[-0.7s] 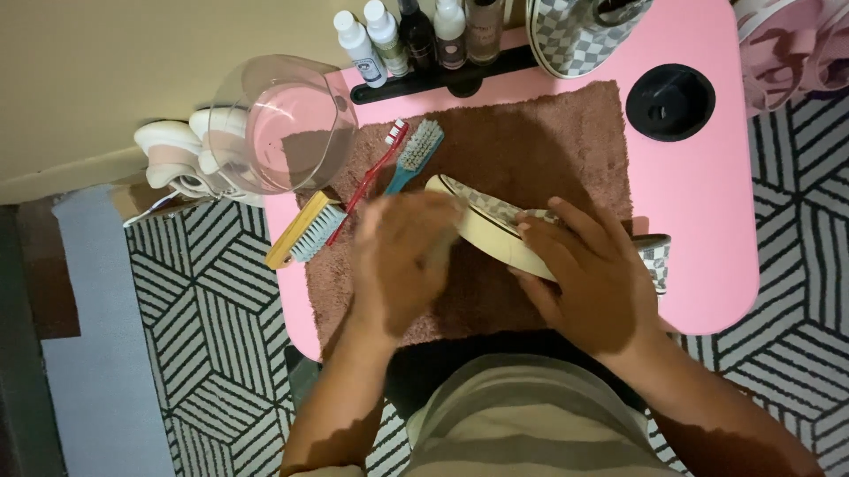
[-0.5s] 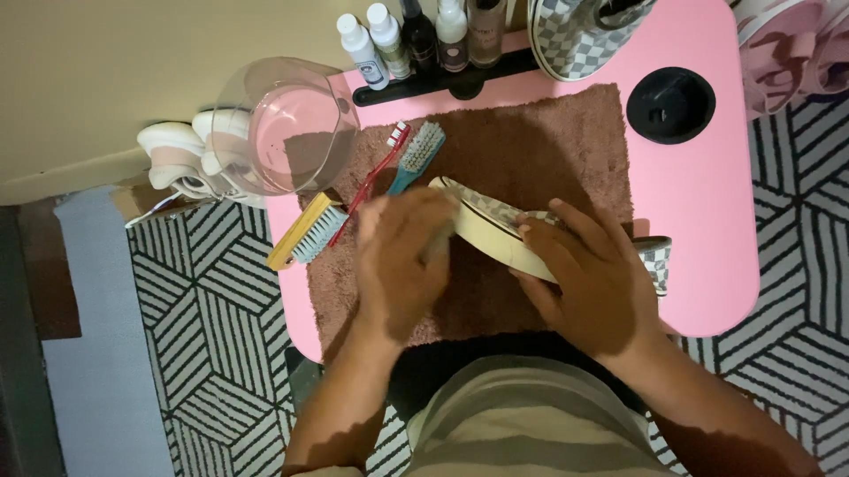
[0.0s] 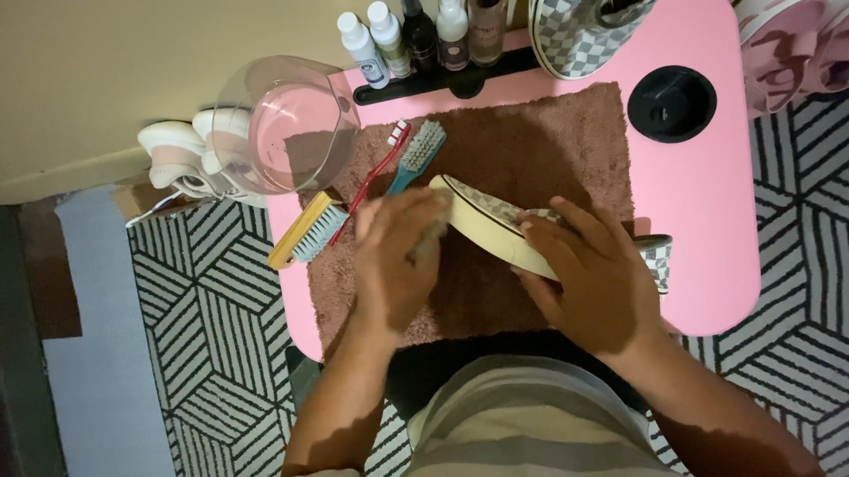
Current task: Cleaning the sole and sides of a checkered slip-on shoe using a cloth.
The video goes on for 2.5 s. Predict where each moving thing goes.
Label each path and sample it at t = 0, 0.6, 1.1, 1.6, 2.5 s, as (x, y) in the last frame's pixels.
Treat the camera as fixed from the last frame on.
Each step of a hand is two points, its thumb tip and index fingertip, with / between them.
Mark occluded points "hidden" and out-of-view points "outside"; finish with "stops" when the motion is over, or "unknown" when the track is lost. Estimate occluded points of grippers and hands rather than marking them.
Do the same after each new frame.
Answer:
checkered slip-on shoe: (531, 242) (532, 242) (532, 242) (555, 255) (559, 251)
small gray-beige cloth: (431, 236) (474, 261) (454, 248) (426, 239) (437, 220)
left hand: (438, 220)/(448, 203) (477, 262)/(489, 257) (459, 247)/(466, 244) (424, 247)/(431, 215) (433, 231)/(453, 205)
right hand: (522, 270)/(526, 227) (523, 271)/(526, 228) (523, 269)/(527, 228) (556, 286)/(563, 242) (558, 276)/(542, 243)

